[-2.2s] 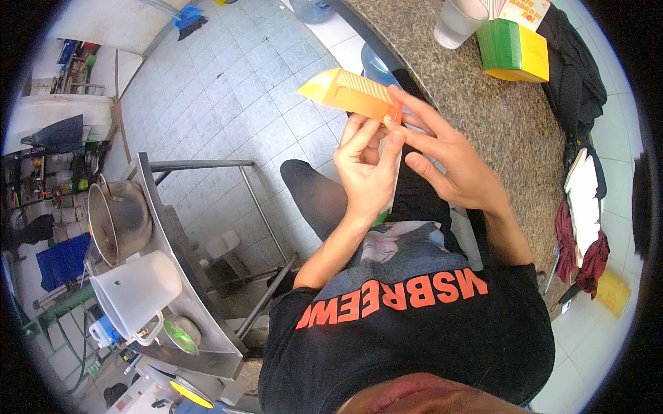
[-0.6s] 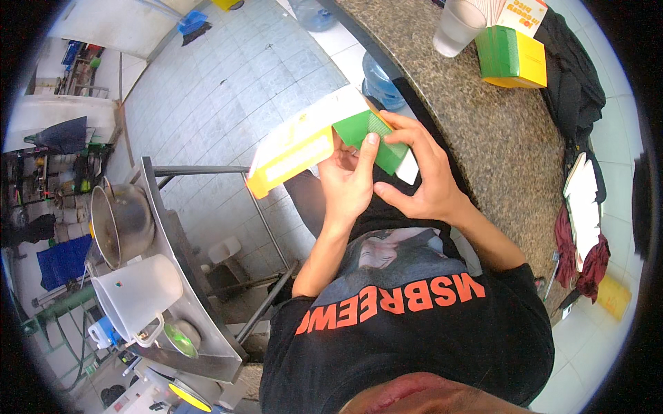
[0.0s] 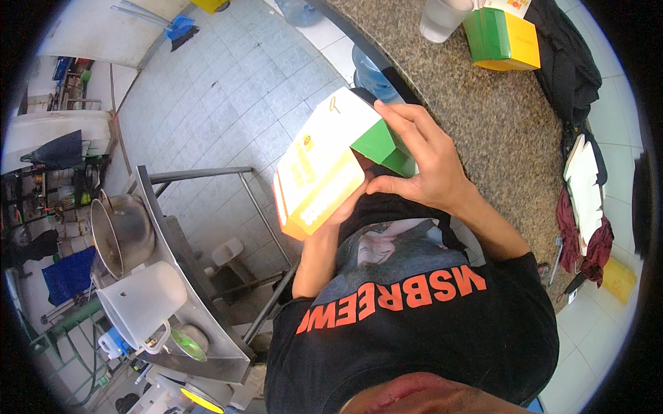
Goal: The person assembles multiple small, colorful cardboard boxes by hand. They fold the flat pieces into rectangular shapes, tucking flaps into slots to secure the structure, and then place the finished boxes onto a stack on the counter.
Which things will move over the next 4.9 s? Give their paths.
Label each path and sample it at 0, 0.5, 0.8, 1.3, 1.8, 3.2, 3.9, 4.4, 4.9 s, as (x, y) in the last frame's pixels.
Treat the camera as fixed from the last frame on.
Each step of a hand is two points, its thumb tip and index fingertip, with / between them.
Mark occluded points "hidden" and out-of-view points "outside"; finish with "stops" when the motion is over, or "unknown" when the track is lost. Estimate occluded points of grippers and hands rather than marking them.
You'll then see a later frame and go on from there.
colorful cardboard food box: (334, 157) (306, 159) (324, 183) (338, 191) (324, 168) (343, 176) (355, 185) (320, 122) (325, 170)
left hand: (369, 173)/(356, 136) (349, 137)/(335, 117) (364, 167)/(355, 146) (372, 167)/(365, 143) (368, 165)/(365, 140) (358, 153)/(349, 130) (382, 158)/(376, 149) (380, 144)/(380, 138) (380, 159)/(378, 142)
right hand: (373, 175)/(378, 104) (393, 140)/(376, 115) (389, 149)/(387, 132) (401, 143)/(395, 130) (403, 155)/(399, 143) (390, 164)/(385, 155) (399, 132)/(397, 123) (401, 134)/(401, 131) (395, 147)/(396, 144)

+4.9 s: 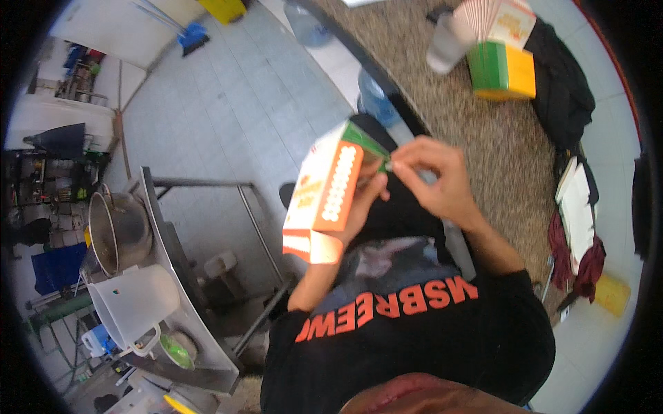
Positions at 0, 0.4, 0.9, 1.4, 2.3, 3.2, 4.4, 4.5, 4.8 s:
colorful cardboard food box: (331, 186) (330, 184) (322, 169) (339, 141) (382, 182) (456, 128) (406, 145) (406, 150) (387, 138)
left hand: (384, 179)/(382, 163) (384, 177)/(383, 159) (385, 158)/(377, 143) (395, 159)/(393, 148) (404, 184)/(400, 164) (393, 175)/(344, 155) (362, 154)/(340, 135) (360, 153)/(345, 137) (362, 149)/(366, 145)
right hand: (399, 168)/(399, 165) (402, 165)/(399, 159) (394, 172)/(387, 155) (402, 162)/(405, 139) (408, 154)/(418, 146) (425, 136)/(423, 124) (427, 123)/(427, 111) (423, 126)/(424, 114) (446, 151)/(438, 139)

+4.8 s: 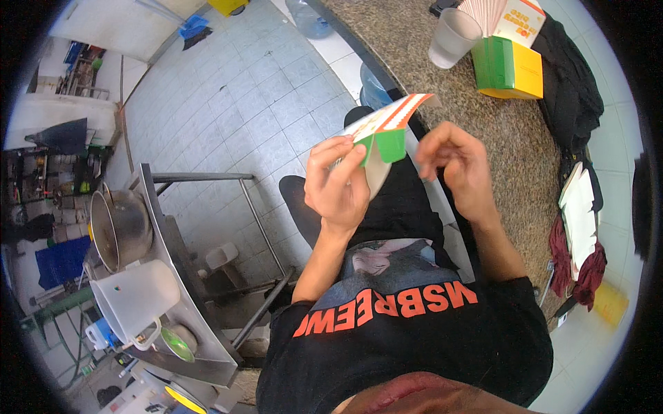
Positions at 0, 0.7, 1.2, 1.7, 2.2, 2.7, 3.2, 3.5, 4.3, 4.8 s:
colorful cardboard food box: (381, 140) (432, 153) (432, 145) (440, 144) (449, 137) (414, 153) (421, 144) (394, 142) (363, 163) (362, 159)
left hand: (356, 151)/(358, 148) (394, 163)/(390, 157) (400, 169)/(398, 163) (414, 169)/(407, 157) (428, 156)/(416, 141) (357, 119)/(353, 112) (353, 126)/(345, 121) (381, 130)/(385, 125) (393, 165)/(394, 154) (389, 161)/(389, 152)
right hand: (442, 157)/(435, 142) (404, 170)/(410, 162) (411, 175)/(410, 156) (411, 162)/(412, 142) (425, 144)/(423, 133) (414, 209)/(409, 178) (446, 140)/(454, 132) (414, 151)/(420, 136) (408, 171)/(406, 154) (412, 170)/(408, 156)

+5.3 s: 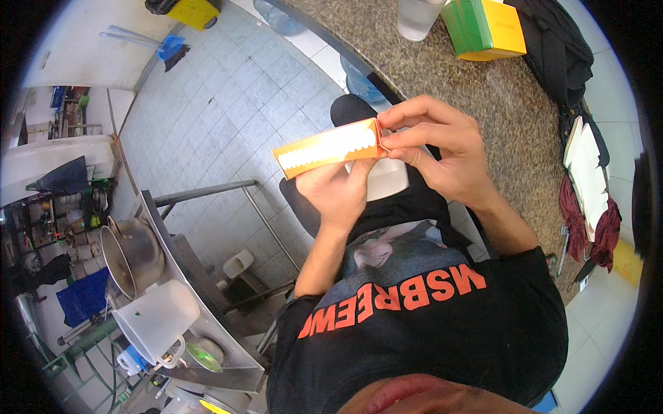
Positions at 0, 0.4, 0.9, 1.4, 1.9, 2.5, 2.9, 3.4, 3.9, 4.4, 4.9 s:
colorful cardboard food box: (342, 151) (362, 133) (387, 185) (372, 201) (378, 147) (515, 69) (510, 1) outside outside (485, 6) (485, 6)
left hand: (376, 148)/(364, 131) (387, 144)/(384, 130) (329, 200)/(325, 164) (339, 187)/(349, 179) (358, 174)/(373, 174) (497, 23)/(501, 34) unknown
right hand: (391, 153)/(388, 142) (385, 147)/(383, 112) (381, 138)/(372, 134) (371, 176)/(369, 166) (402, 146)/(387, 154) (531, 119)/(501, 75) (502, 15)/(516, 4) outside (568, 88)/(578, 89) (568, 143)/(574, 143) unknown

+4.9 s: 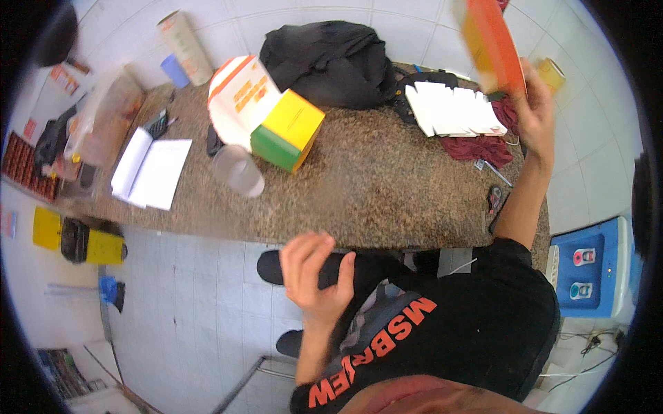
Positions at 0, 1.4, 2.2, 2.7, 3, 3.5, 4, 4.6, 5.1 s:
colorful cardboard food box: (492, 43) (230, 335) (235, 353) (243, 358) (247, 357) (243, 352) (250, 356) stops
left hand: (350, 252)/(328, 239) (261, 327)/(247, 323) (281, 318)/(276, 324) (285, 321)/(279, 326) (282, 318)/(276, 322) (283, 313)/(273, 318) (277, 319)/(262, 322) (268, 324)/(235, 320) (276, 312)/(242, 319)
right hand: (509, 81)/(501, 82) (273, 295)/(258, 297) (287, 321)/(275, 318) (290, 321)/(279, 318) (286, 314)/(275, 312) (283, 312)/(276, 310) (284, 320)/(273, 319) (275, 311)/(251, 306) (273, 312)/(253, 308)

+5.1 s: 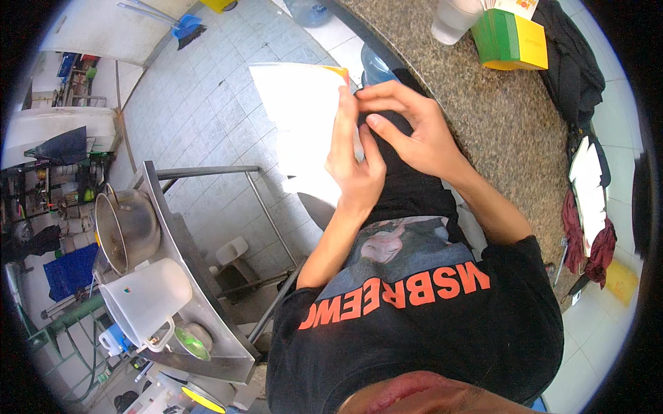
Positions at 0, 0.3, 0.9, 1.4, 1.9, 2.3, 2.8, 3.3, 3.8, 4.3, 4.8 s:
colorful cardboard food box: (309, 124) (313, 105) (312, 115) (316, 107) (323, 103) (324, 102) (319, 102) (313, 105) (334, 127) (310, 113) (333, 87)
left hand: (367, 125)/(341, 93) (372, 154)/(325, 116) (364, 124)/(352, 114) (364, 118)/(359, 113) (365, 124)/(361, 113) (375, 125)/(362, 111) (360, 123)/(357, 110) (370, 127)/(359, 109) (375, 125)/(358, 106) (349, 120)/(348, 106) (369, 136)/(375, 117)
right hand: (376, 118)/(364, 96) (362, 134)/(356, 96) (381, 105)/(382, 102) (384, 108)/(387, 101) (383, 117)/(384, 110) (386, 118)/(386, 112) (382, 126)/(378, 116) (381, 129)/(376, 117) (389, 120)/(382, 113) (389, 130)/(366, 110) (416, 116)/(406, 61)

